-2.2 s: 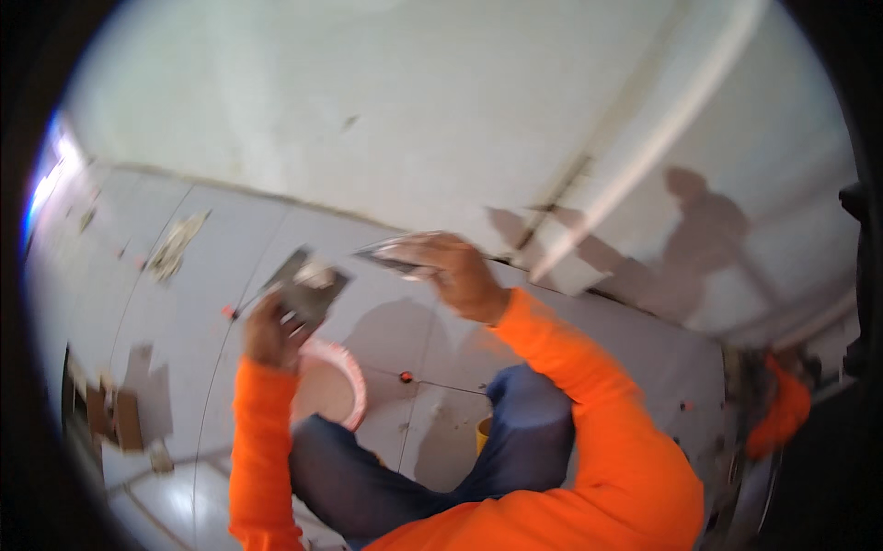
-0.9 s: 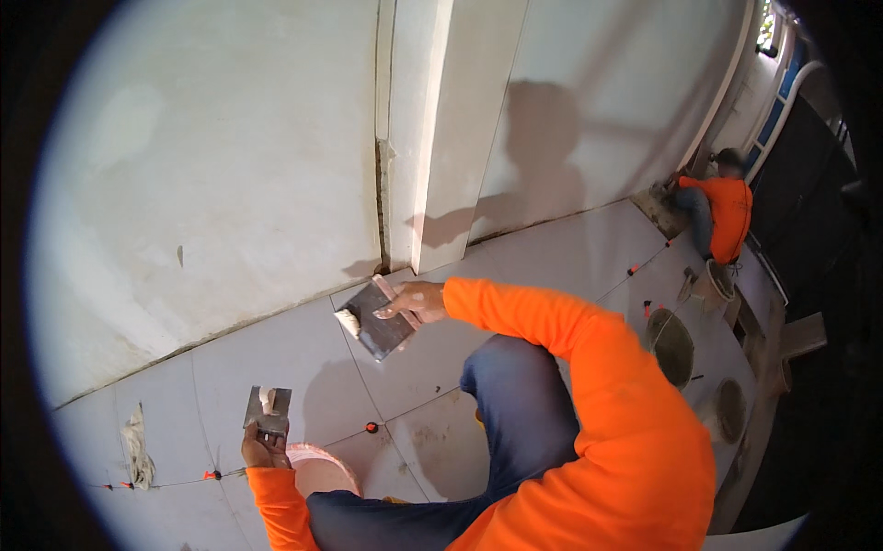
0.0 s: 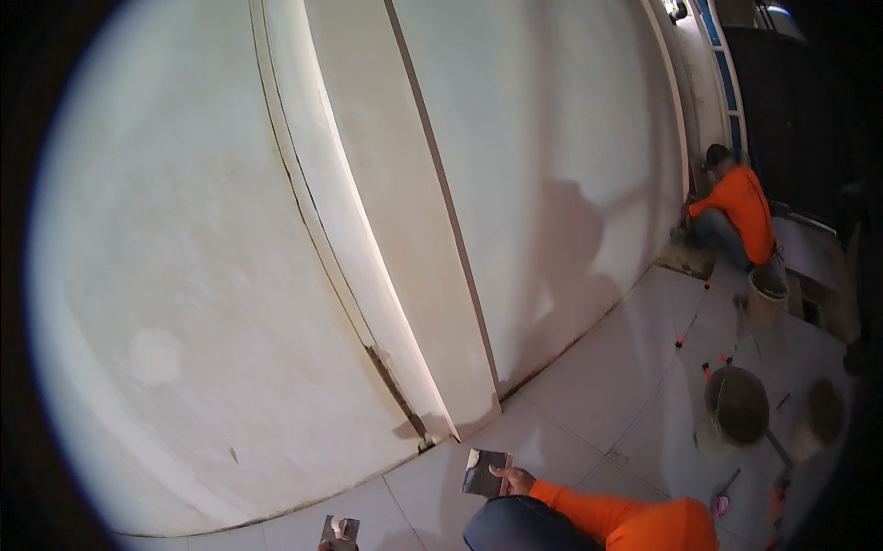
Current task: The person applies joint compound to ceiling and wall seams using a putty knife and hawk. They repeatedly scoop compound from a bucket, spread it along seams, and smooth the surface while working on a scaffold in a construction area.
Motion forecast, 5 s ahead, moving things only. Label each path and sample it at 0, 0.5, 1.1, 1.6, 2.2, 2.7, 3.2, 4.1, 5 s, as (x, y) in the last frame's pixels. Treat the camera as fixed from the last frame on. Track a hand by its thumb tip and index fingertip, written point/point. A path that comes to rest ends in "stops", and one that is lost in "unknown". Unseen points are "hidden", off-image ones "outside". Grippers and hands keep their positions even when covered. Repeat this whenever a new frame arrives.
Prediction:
small metal putty scraper: (339, 533) (376, 522) (370, 512) hidden hidden hidden hidden hidden hidden
wide dark putty scraper: (487, 472) (574, 435) (520, 405) (509, 422) (504, 408) (493, 399) (488, 402) (485, 390) (491, 383)
left hand: (325, 532)/(333, 515) (357, 524)/(366, 516) (360, 524)/(360, 515) (331, 254)/(329, 241) (287, 183)/(272, 178) (286, 183)/(271, 180) (279, 185)/(264, 184) (273, 191)/(258, 190) (256, 198)/(241, 198)
right hand: (489, 472)/(486, 475) (575, 435)/(573, 437) (522, 400)/(530, 406) (512, 415)/(509, 428) (507, 407)/(505, 415) (497, 399)/(492, 402) (499, 392)/(478, 389) (497, 378)/(475, 378) (498, 391)/(490, 379)

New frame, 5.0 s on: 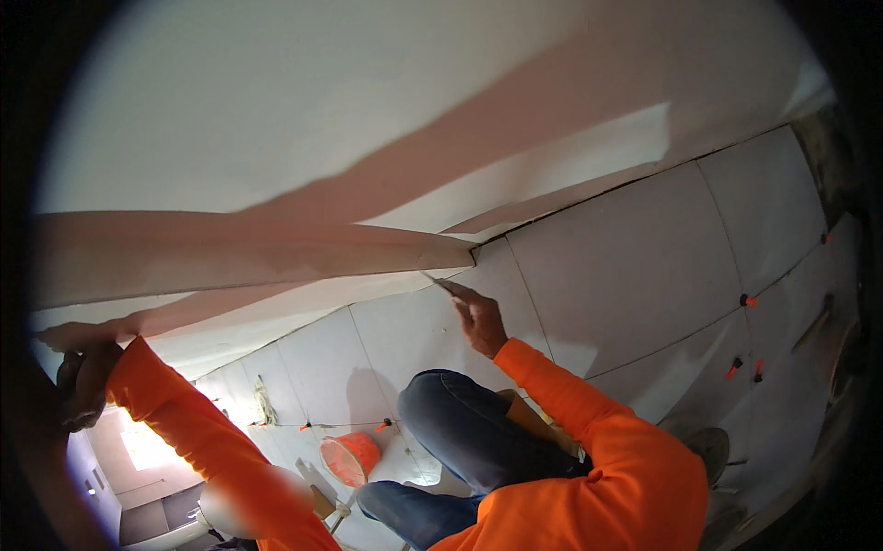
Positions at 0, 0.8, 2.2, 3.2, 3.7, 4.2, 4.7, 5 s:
small metal putty scraper: hidden (61, 312) (44, 319) (484, 550) (438, 512) (356, 432) (449, 477) (410, 339)
wide dark putty scraper: (447, 287) (505, 289) hidden hidden (289, 267) (250, 309) stops
left hand: (57, 356)/(55, 351) (94, 322)/(90, 319) (77, 320)/(79, 310) outside (424, 513)/(426, 506) (344, 429)/(352, 433) (439, 464)/(446, 464) (399, 328)/(393, 315)
right hand: (456, 300)/(447, 280) (518, 298)/(508, 287) (404, 339)/(410, 309) (315, 407)/(324, 402) (275, 270)/(279, 251) (244, 317)/(254, 289) (245, 318)/(250, 297) (242, 319)/(245, 301)

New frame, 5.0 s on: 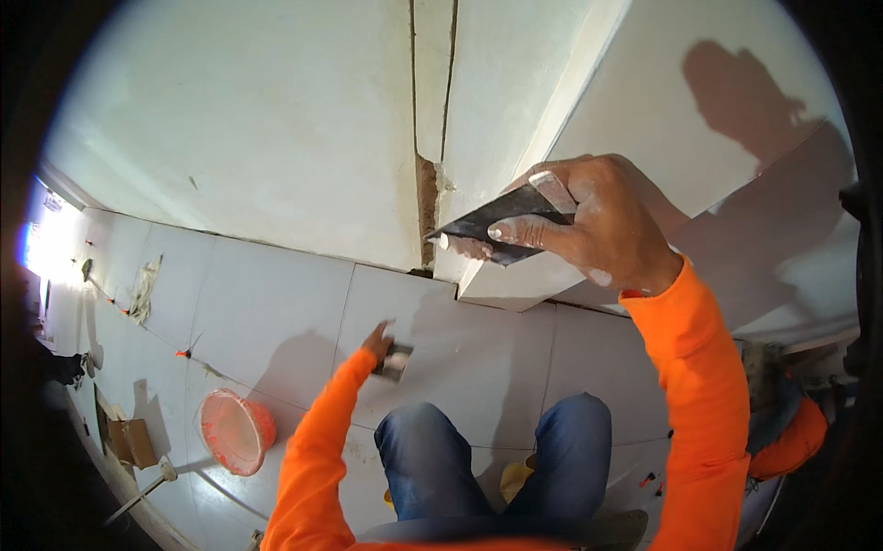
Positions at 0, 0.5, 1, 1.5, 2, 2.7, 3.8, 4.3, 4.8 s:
small metal putty scraper: (393, 361) (432, 308) (415, 314) (417, 316) (425, 314) (433, 307) (420, 319) (311, 479) (336, 528)
wide dark putty scraper: (505, 225) (509, 224) (509, 225) (509, 223) (507, 224) (500, 239) (508, 234) (546, 254) (520, 233)
left hand: (391, 342)/(389, 325) (434, 288)/(431, 276) (422, 289)/(424, 279) (423, 292)/(428, 277) (427, 292)/(431, 277) (429, 292)/(429, 279) (419, 332)/(420, 306) (314, 492)/(320, 489) (329, 535)/(337, 530)
right hand: (506, 232)/(517, 214) (512, 233)/(520, 213) (510, 236)/(522, 217) (510, 230)/(523, 214) (512, 230)/(522, 213) (503, 247)/(511, 214) (508, 235)/(515, 216) (519, 251)/(524, 215) (501, 228)/(497, 199)

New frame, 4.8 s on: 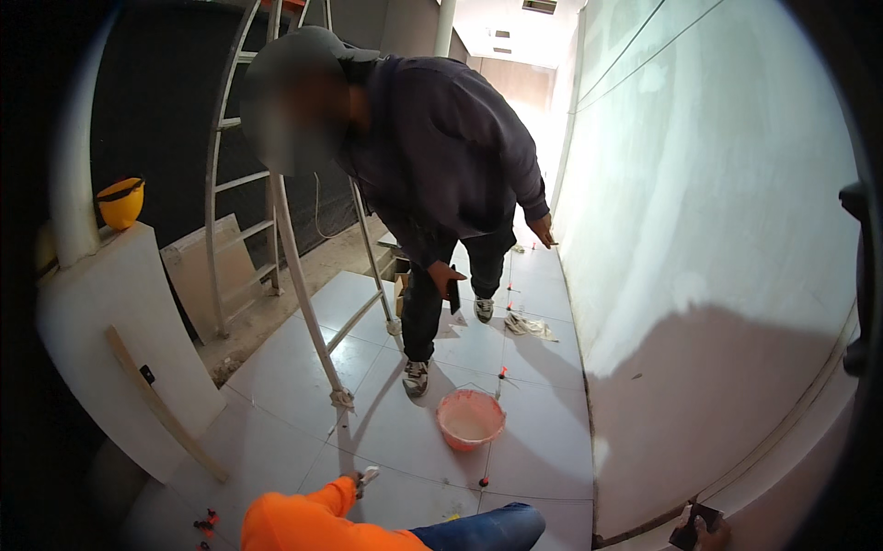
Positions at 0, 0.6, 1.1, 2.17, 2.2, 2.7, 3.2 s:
small metal putty scraper: (367, 478) (501, 492) (523, 512) (531, 502) (532, 502) (529, 504) (546, 499)
wide dark putty scraper: (695, 526) (695, 528) (702, 508) stops
left hand: (360, 470)/(364, 478) (490, 482)/(501, 483) (506, 505)/(513, 507) (522, 502)/(527, 508) (522, 503)/(527, 508) (523, 512)/(527, 511) (537, 512)/(540, 509)

